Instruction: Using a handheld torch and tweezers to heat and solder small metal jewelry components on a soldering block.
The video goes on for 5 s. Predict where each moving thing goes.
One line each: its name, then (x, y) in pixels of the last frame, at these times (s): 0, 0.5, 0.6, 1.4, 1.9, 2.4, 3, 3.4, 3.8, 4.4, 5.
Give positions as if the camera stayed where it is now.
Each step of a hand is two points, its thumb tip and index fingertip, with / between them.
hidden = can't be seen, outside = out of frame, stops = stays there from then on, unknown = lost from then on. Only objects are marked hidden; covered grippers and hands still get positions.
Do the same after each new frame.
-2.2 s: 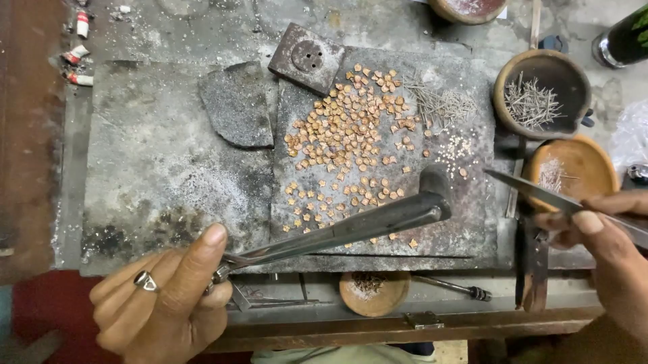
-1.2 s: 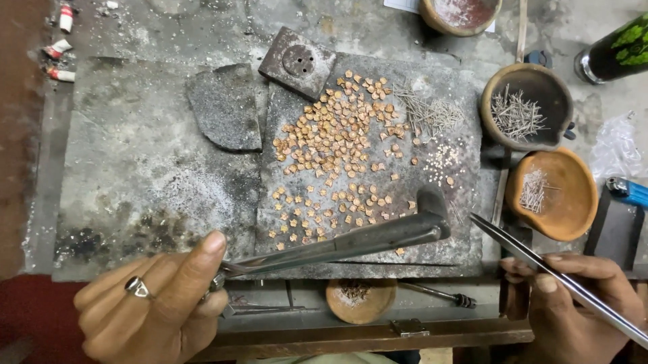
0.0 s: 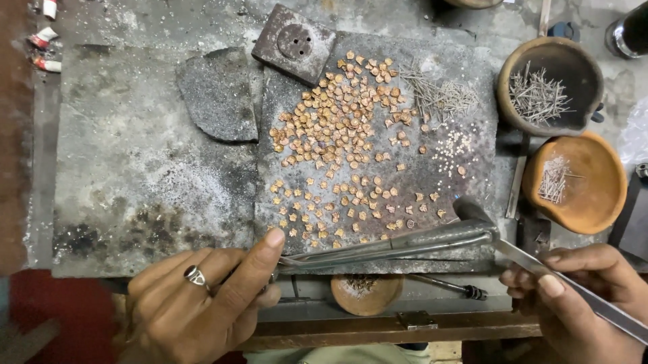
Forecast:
metal gas soldering torch: (385, 250) (390, 248) (386, 248) (395, 231) (398, 232) (396, 232) (377, 239) (380, 270) (385, 265) stops
long steel tweezers: (577, 291) (584, 217) (587, 213) (561, 260) (556, 259) (555, 258) (548, 292) (516, 296) (511, 295) stops
left hand: (273, 282)/(278, 239) (276, 283)/(282, 238) (273, 281)/(278, 238) (293, 268)/(297, 223) (297, 264)/(300, 226) (295, 266)/(299, 228) (261, 263)/(267, 233) (272, 284)/(272, 254) (288, 284)/(283, 252) (289, 281)/(286, 251) (289, 279)/(288, 247)
right hand: (544, 280)/(552, 268) (560, 210)/(567, 223) (548, 204)/(561, 217) (543, 242)/(555, 247) (539, 243)/(552, 244) (538, 243)/(551, 242) (535, 278)/(553, 280) (516, 302)/(535, 304) (508, 301)/(535, 303) stops

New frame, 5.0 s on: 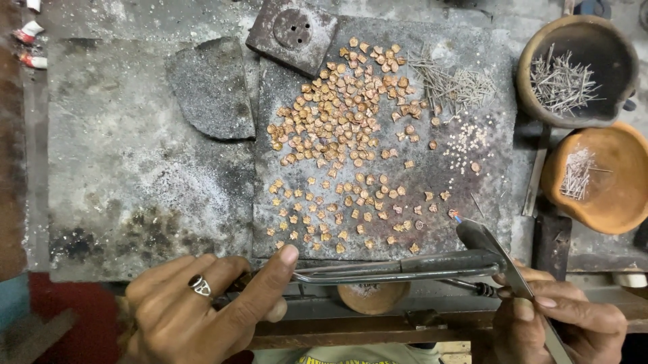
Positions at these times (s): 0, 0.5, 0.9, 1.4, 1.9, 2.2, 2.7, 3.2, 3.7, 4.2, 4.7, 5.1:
metal gas soldering torch: (397, 270) (397, 271) (399, 270) (396, 277) (299, 228) (326, 250) (381, 250) (393, 246) (395, 244) stops
long steel tweezers: (526, 297) (527, 299) (528, 298) (530, 302) (530, 300) (559, 319) (585, 298) (579, 277) (565, 264) stops
thin silver pin: (477, 204) (477, 204) (477, 204) (477, 204) (477, 204) (477, 204) (474, 199) (472, 193) (469, 187) stops
left hand: (291, 288)/(289, 255) (292, 286)/(290, 257) (289, 278)/(287, 255) (286, 290)/(284, 261) (175, 288)/(147, 256) (166, 271)/(147, 256) (260, 280)/(263, 245) (273, 267)/(282, 239) (285, 272)/(286, 240) (285, 274)/(289, 239) (286, 272)/(288, 238) (284, 267)/(289, 239)
right hand: (524, 303)/(550, 308) (523, 305)/(550, 307) (524, 304)/(550, 308) (524, 306)/(550, 307) (527, 311)/(551, 309) (550, 339)/(571, 313) (563, 289)/(564, 279) (557, 268)/(579, 256) (540, 251)/(558, 243) (540, 253)/(557, 246) stops

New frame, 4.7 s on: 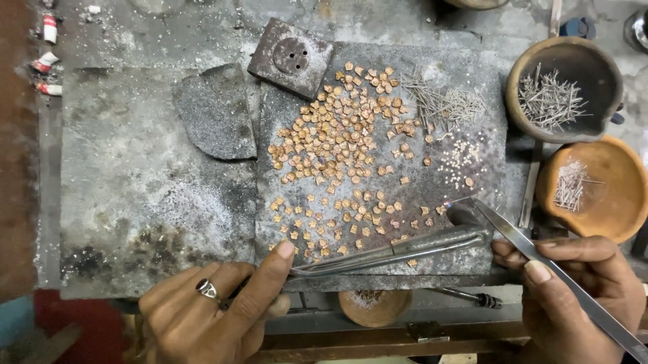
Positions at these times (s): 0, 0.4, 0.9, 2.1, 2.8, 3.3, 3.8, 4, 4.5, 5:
metal gas soldering torch: (389, 254) (388, 252) (384, 254) (357, 290) (370, 285) (372, 282) (373, 281) stops
long steel tweezers: (557, 274) (557, 274) (557, 275) (519, 300) (506, 306) (507, 301) (508, 307) stops
thin silver pin: (462, 199) (461, 199) (462, 199) (453, 219) (450, 227) hidden hidden hidden hidden hidden
left hand: (285, 285)/(286, 252) (283, 280)/(288, 253) (282, 287)/(281, 249) (233, 294)/(241, 276) (265, 300)/(260, 269) (267, 302)/(262, 267) (268, 297)/(266, 266) (272, 300)/(269, 267) (275, 300)/(272, 263) (272, 299)/(271, 261)
right hand: (530, 263)/(549, 255) (529, 263)/(548, 254) (530, 261)/(549, 255) (506, 293)/(520, 290) (497, 311)/(514, 300) (500, 309)/(514, 299) (497, 320)/(506, 293) (495, 320)/(504, 294) (498, 314)/(506, 295) (494, 314)/(506, 293)

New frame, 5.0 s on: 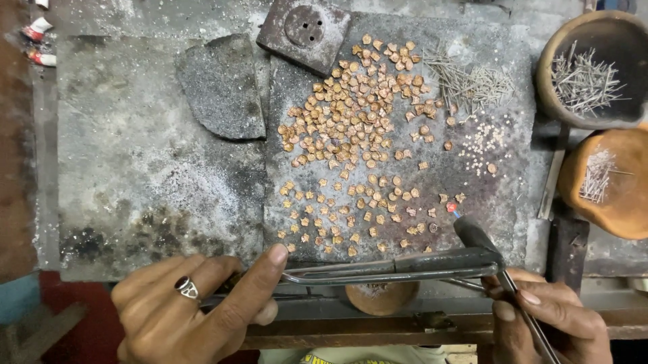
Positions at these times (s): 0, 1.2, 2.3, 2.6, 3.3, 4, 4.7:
metal gas soldering torch: (391, 270) (346, 235) (370, 255) (377, 257) (404, 250) stops
long steel tweezers: (520, 305) (586, 228) (601, 279) (588, 270) (592, 272) (582, 265) (578, 261)
left hand: (280, 290)/(280, 251) (212, 283)/(192, 245) (241, 301)/(233, 250) (252, 295)/(248, 252) (290, 281)/(292, 244) (293, 277)/(295, 242) (292, 282)/(298, 244)
right hand: (506, 309)/(520, 289) (544, 214)/(574, 194) (590, 274)/(600, 260) (575, 276)/(579, 250) (563, 252)/(585, 246) (550, 246)/(569, 237) (552, 246)/(574, 237)

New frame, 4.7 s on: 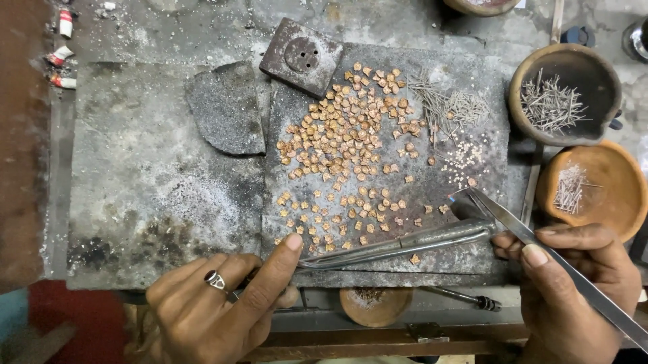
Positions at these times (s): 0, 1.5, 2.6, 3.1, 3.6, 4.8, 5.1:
metal gas soldering torch: (397, 246) (384, 267) (397, 261) (397, 261) (398, 259) (303, 225) (325, 237)
long steel tweezers: (557, 263) (526, 278) (509, 297) (508, 297) (509, 298) (520, 307) (565, 315)
left hand: (293, 279)/(298, 244) (274, 294)/(274, 256) (293, 279)/(293, 252) (296, 278)/(293, 251) (294, 279)/(294, 250) (177, 276)/(156, 246) (194, 263)/(188, 239)
right hand: (533, 249)/(552, 240) (513, 278)/(541, 282) (496, 299)/(511, 290) (495, 296)/(509, 292) (497, 293)/(511, 290) (541, 342)/(534, 315) (552, 326)/(568, 302)

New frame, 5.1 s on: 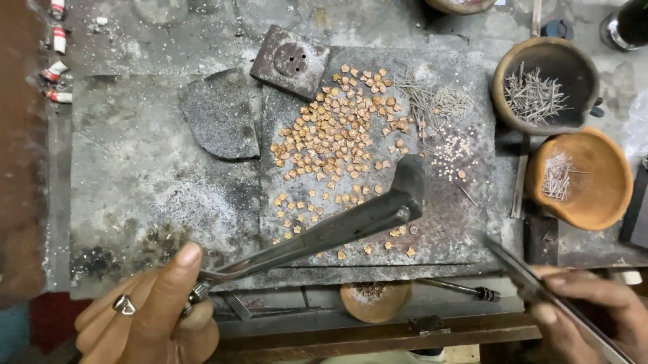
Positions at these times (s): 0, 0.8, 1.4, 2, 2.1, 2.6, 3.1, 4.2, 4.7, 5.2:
metal gas soldering torch: (319, 237) (329, 246) (353, 241) (351, 232) (357, 236) (357, 240) (348, 242) (331, 244) (341, 252) (347, 252)
long steel tweezers: (555, 300) (538, 289) (543, 258) (553, 252) (551, 257) (544, 264) (572, 251) (551, 266) (576, 263) (584, 266)
left hand: (193, 268)/(185, 244) (192, 281)/(201, 251) (236, 297)/(238, 249) (239, 288)/(235, 239) (245, 290)/(241, 244) (246, 290)/(241, 248) (241, 292)/(232, 254) (202, 302)/(190, 261) (205, 306)/(203, 265) (229, 301)/(221, 259)
right hand: (543, 312)/(557, 287) (514, 286)/(532, 271) (546, 279)/(547, 258) (539, 248)/(518, 249) (536, 248)/(547, 236) (525, 251)/(541, 239) (535, 248)/(555, 224) (485, 235)/(503, 220) (541, 264)/(553, 238) (526, 267)/(520, 235)

